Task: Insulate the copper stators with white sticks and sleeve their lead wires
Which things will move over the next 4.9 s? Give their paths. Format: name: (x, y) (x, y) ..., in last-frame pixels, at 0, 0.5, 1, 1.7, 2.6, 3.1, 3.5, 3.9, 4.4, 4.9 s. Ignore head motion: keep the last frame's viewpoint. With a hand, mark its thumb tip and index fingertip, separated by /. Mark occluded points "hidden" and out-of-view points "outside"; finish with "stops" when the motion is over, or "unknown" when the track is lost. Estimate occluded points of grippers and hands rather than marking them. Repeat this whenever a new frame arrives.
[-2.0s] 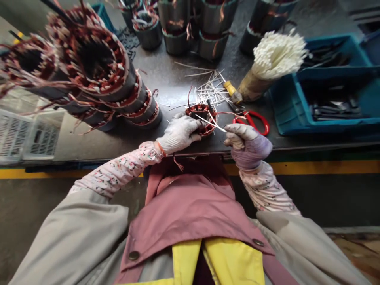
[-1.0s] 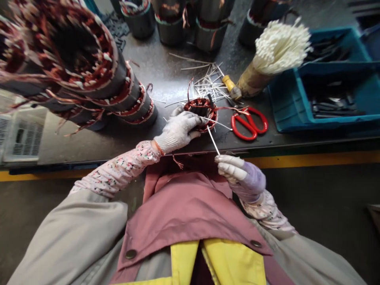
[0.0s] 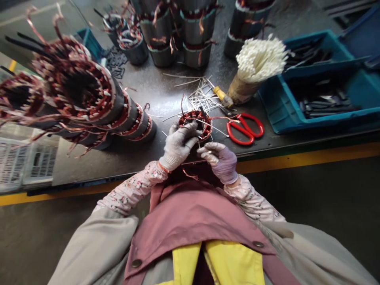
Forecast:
white insulating stick: (199, 145) (201, 142) (202, 137) (227, 150) (235, 137) (233, 136) (239, 129) (240, 128) (238, 131) (240, 132)
white insulating stick: hidden hidden hidden (225, 137) (217, 154) (222, 163) (210, 157) (203, 160) (198, 150) (199, 152)
left hand: (194, 135)/(198, 128) (196, 137)/(202, 138) (198, 141)/(204, 137) (194, 143)/(197, 137) (201, 148)/(203, 147) (182, 141)/(193, 136) (190, 144)/(197, 139) (194, 146)/(200, 135) (196, 145)/(198, 140) (198, 146)/(201, 146)
right hand: (202, 151)/(201, 146) (195, 139)/(199, 141) (207, 124)/(204, 136) (220, 131)/(219, 123) (212, 157)/(213, 149) (248, 142)/(243, 141) (222, 181)/(212, 176) (213, 188)/(202, 182) (200, 156)/(200, 154) (194, 153)/(195, 157)

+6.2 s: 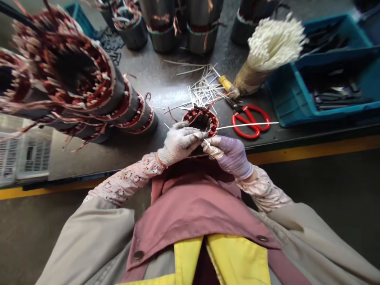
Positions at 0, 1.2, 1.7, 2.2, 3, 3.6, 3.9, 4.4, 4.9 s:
white insulating stick: (248, 124) (243, 125) (236, 97) (230, 91) (227, 91) (225, 80) stops
white insulating stick: (205, 141) (220, 162) (241, 140) (236, 130) (240, 127) (245, 115) stops
white insulating stick: hidden hidden (317, 14) (248, 120) (210, 153) (209, 157) (209, 155) (209, 156) (203, 144)
left hand: (202, 141)/(206, 137) (184, 136)/(198, 133) (190, 144)/(199, 135) (194, 137)/(198, 132) (187, 141)/(193, 132) (195, 140)/(200, 130) (196, 139)/(201, 129) (195, 138)/(203, 128) (192, 139)/(203, 124)
right hand: (203, 148)/(200, 146) (260, 63)/(265, 52) outside/(317, 21) (273, 125)/(255, 141) (224, 185)/(220, 184) (221, 190)/(219, 188) (217, 184)/(215, 183) (219, 187)/(216, 185) (208, 170)/(205, 168)

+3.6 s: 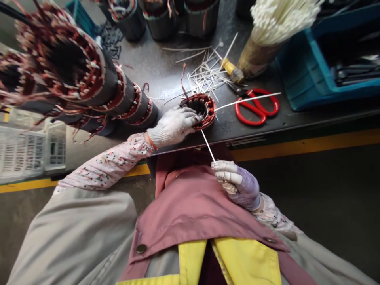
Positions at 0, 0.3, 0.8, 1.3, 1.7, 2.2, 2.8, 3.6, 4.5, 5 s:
white insulating stick: (225, 60) (225, 59) (225, 58) (223, 59) (224, 61) (227, 63) (225, 62) (228, 71) (234, 72) (236, 73)
white insulating stick: (248, 99) (249, 98) (249, 96) (248, 97) (249, 97) (250, 99) (247, 100) (244, 99) (249, 94) (251, 92)
white insulating stick: (208, 146) (208, 144) (208, 145) (203, 132) (203, 140) (211, 132) (212, 159) (217, 165) (223, 152) (222, 173)
left hand: (195, 129)/(201, 119) (196, 128)/(202, 118) (195, 126)/(203, 117) (192, 128)/(203, 112) (190, 128)/(196, 114) (193, 128)/(198, 116) (194, 128)/(200, 122) (194, 126)/(203, 123) unknown
right hand: (220, 178)/(216, 176) (217, 173)/(213, 171) (218, 176)/(214, 173) (208, 159)/(204, 157) (214, 138)/(213, 133) (210, 125)/(213, 122) (201, 126)/(212, 135) (217, 130)/(224, 138) (220, 120)/(223, 129) (234, 147)/(232, 153)

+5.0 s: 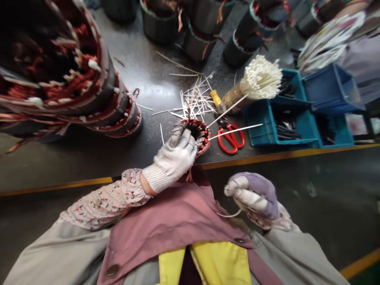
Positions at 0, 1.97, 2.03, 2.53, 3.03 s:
small copper-wound stator: (194, 138) (277, 49) stops
white insulating stick: (227, 111) (313, 17) stops
white insulating stick: (236, 130) (320, 28) stops
white insulating stick: (229, 215) (353, 149) (376, 138) (269, 104) (290, 89)
left hand: (188, 148)/(196, 144) (329, 53)/(344, 45) (359, 57)/(366, 53) (193, 121)/(195, 111) (220, 99)/(226, 90)
right hand: (230, 182)/(224, 184) (376, 165)/(366, 163) outside (278, 112)/(267, 105) (254, 123)/(247, 123)

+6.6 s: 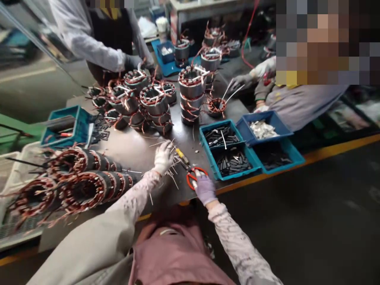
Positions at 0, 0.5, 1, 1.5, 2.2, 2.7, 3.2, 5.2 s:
yellow-handled tool: (181, 156) (181, 156) (189, 154) (199, 164) (203, 164) (203, 164) (203, 164) hidden
pile of white stick offcuts: (171, 162) (172, 166) (172, 171) (170, 178) (170, 173) (167, 172) (170, 173) hidden
left hand: (173, 156)/(175, 147) (168, 163)/(168, 156) (166, 163)/(163, 155) (192, 145)/(198, 139) (162, 152)/(161, 147) (161, 188)/(149, 179) (166, 191)/(159, 179) unknown
right hand: (195, 184)/(195, 175) (202, 181)/(206, 172) (195, 157)/(196, 154) (200, 170)/(201, 163) (188, 169)/(189, 160) (180, 161)/(182, 152) (177, 173)/(176, 164) unknown

